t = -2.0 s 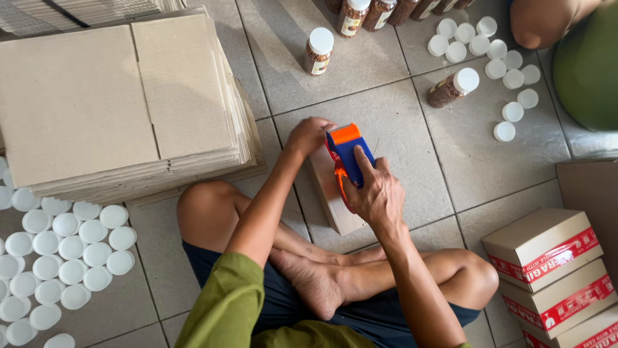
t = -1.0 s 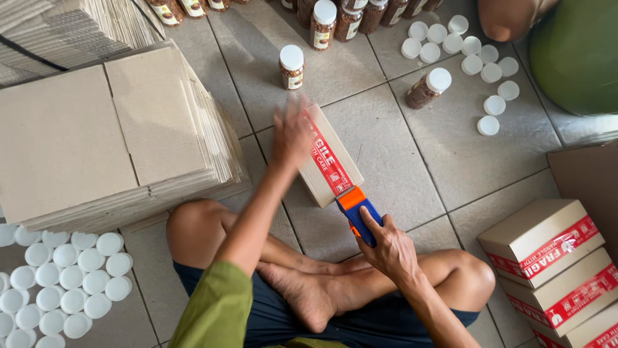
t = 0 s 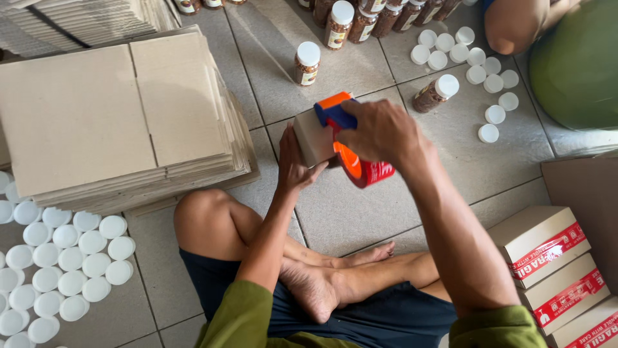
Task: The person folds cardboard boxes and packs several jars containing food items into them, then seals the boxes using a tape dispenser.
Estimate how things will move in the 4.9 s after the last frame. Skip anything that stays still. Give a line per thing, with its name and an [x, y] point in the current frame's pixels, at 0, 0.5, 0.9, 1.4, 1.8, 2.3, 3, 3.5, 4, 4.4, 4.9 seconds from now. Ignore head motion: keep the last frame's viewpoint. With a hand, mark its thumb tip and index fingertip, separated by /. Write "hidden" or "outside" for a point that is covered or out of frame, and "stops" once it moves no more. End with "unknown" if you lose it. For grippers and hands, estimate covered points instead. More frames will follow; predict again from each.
blue and orange tape dispenser: [353, 140] [342, 113] [337, 129] [355, 208] [363, 180] [359, 171] [340, 172] [365, 153] stops
small cardboard box: [315, 138] [341, 177] [317, 137] [324, 135] [330, 151] [334, 121] [315, 116] [590, 266] outside outside outside
left hand: [329, 162]/[290, 125] [330, 183]/[361, 174] [315, 133]/[322, 124] [307, 125]/[306, 116] [299, 121]/[298, 123] [334, 154]/[318, 112] [309, 117]/[296, 87] [384, 181]/[389, 134] [331, 168]/[335, 154] [299, 170]/[301, 155] [283, 181]/[283, 167]
right hand: [337, 136]/[340, 110] [318, 90]/[333, 86] [325, 128]/[330, 107] [345, 245]/[357, 205] [362, 210]/[370, 175] [358, 200]/[362, 163] [327, 193]/[343, 147] [534, 301]/[617, 319] outside outside [497, 303]/[530, 294]

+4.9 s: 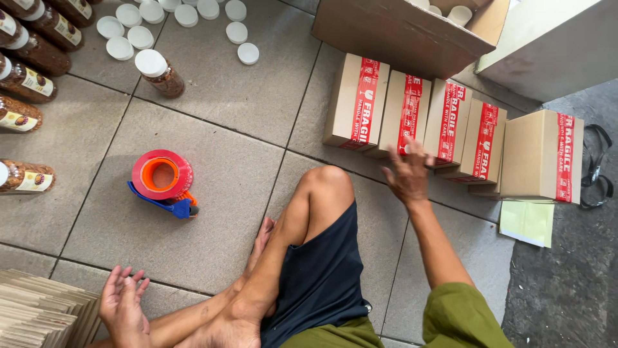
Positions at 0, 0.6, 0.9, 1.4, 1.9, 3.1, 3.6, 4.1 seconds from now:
blue and orange tape dispenser: [163, 183] [163, 183] [163, 183] [233, 133] [238, 139] stops
small cardboard box: outside outside outside outside [84, 277] [148, 258] [137, 265] [130, 224]
left hand: [129, 278]/[119, 267] outside outside outside outside [172, 319]/[148, 308] [203, 306]/[149, 263] [105, 299]/[89, 291]
right hand: [382, 169]/[389, 143] [342, 144]/[337, 122] [191, 202]/[173, 189] [209, 128]/[214, 128] [140, 272]/[104, 228] [149, 201]/[107, 207] [147, 179]/[117, 160] [172, 247]/[172, 237]

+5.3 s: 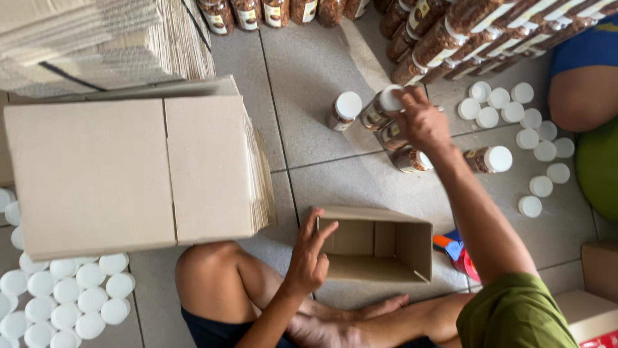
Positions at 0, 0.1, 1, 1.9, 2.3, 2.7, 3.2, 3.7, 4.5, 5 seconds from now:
small cardboard box: [373, 246] [376, 257] [379, 261] [386, 262] [388, 260] [393, 270] [391, 265] [393, 265] [377, 237] [371, 221]
white-lidded food jar: [413, 159] [413, 159] [413, 159] [413, 159] [413, 159] [413, 159] [447, 165] [390, 219] hidden hidden
white-lidded food jar: [382, 107] [401, 131] [342, 260] [350, 255] [347, 257] [347, 257] [347, 257] [347, 257] hidden hidden
white-lidded food jar: [396, 132] [419, 157] [369, 232] [401, 235] [388, 240] [378, 259] [412, 314] [412, 314] [412, 314] hidden
left hand: [323, 256]/[336, 225] [323, 263]/[337, 226] [324, 258]/[330, 217] [324, 263]/[322, 229] [323, 264]/[324, 230] [330, 268]/[333, 235] [318, 266]/[326, 231] [320, 263]/[329, 228] [329, 217]/[319, 192] [345, 184]/[341, 163]
right hand: [388, 112]/[396, 96] [425, 136]/[423, 108] [326, 259]/[322, 231] [340, 223]/[366, 221] [382, 240]/[372, 215] [361, 234]/[379, 227] [447, 190]/[478, 157] [395, 234]/[400, 230] [383, 256]/[422, 211] [476, 256]/[455, 224]

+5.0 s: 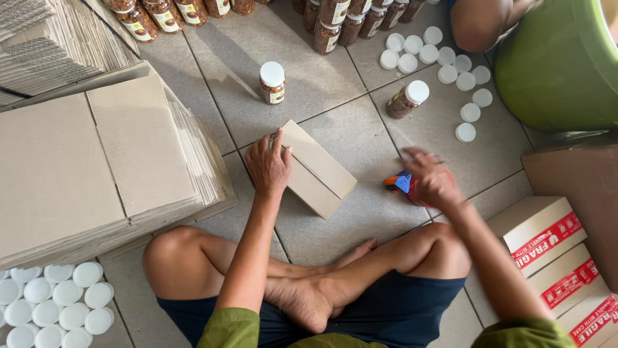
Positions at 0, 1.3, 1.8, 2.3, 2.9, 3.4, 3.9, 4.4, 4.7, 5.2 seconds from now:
blue and orange tape dispenser: [410, 187] [328, 182] [335, 185] [319, 185] [325, 195] [300, 155] [291, 146] [342, 193] [350, 217] [348, 211]
small cardboard box: [311, 168] [290, 176] [290, 176] [290, 176] [290, 176] [290, 176] [292, 169] [295, 158] [304, 159] [300, 160]
left hand: [289, 149]/[280, 130] [319, 173]/[318, 159] [321, 174]/[320, 167] [297, 153]/[290, 145] [297, 155]/[296, 152] [278, 128]/[283, 126] [278, 118]/[283, 128] [277, 120]/[273, 129] [285, 127]/[286, 113] [256, 130]/[261, 130]
right hand: [423, 185]/[397, 161] [327, 194]/[356, 174] [335, 197]/[366, 181] [312, 210]/[350, 182] [320, 222]/[357, 185] [300, 179]/[307, 150] [290, 160]/[293, 140] [348, 221]/[345, 189] [355, 241]/[354, 212] [349, 236]/[350, 206]

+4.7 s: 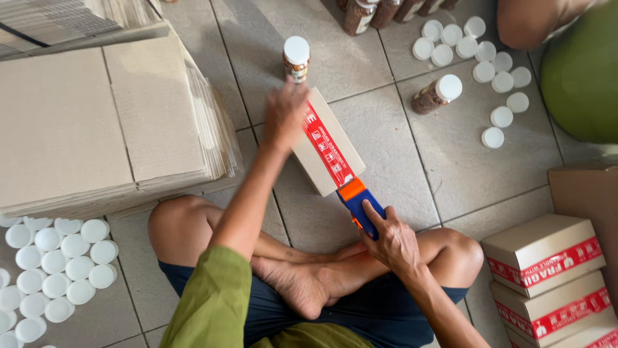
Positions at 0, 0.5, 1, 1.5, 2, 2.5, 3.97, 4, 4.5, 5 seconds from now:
blue and orange tape dispenser: [361, 207] [361, 199] [335, 136] [305, 102] [349, 206] [345, 192] [323, 166] stops
small cardboard box: [323, 142] [318, 141] [295, 132] [293, 155] [287, 127] [297, 131] [342, 114] [365, 115] outside outside
small cardboard box: [97, 118] [97, 118] [97, 118] [97, 118] [97, 118] [97, 118] [97, 118] [97, 118] [133, 127] [163, 134]
left hand: [306, 105]/[309, 91] [275, 106]/[280, 106] [312, 162]/[266, 125] [287, 145]/[303, 123] [283, 127]/[278, 122] [261, 100]/[259, 100] [315, 101]/[305, 69] [334, 105]/[325, 71] [371, 144]/[377, 116] [196, 178]/[172, 149]
right hand: [363, 232]/[365, 202] [358, 227]/[364, 196] [317, 147]/[320, 114] [259, 85]/[280, 77] [336, 234]/[341, 204] [336, 220]/[342, 190] [320, 183]/[372, 132] [334, 181]/[392, 138] outside [579, 317]/outside

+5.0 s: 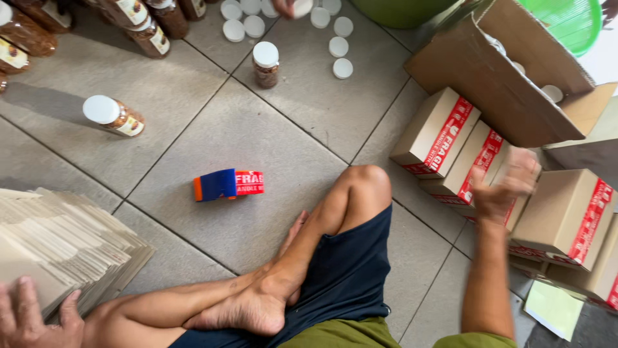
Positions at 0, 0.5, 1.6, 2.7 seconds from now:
blue and orange tape dispenser: [228, 185] [226, 181] [256, 175] [256, 175]
small cardboard box: [24, 266] outside [200, 214] [211, 227]
left hand: [77, 286]/[24, 279] outside [186, 221]/[194, 204] [258, 265]/[233, 229]
right hand: [477, 173]/[516, 148] [243, 193]/[216, 182] [199, 207]/[201, 199] [232, 141]/[223, 131]

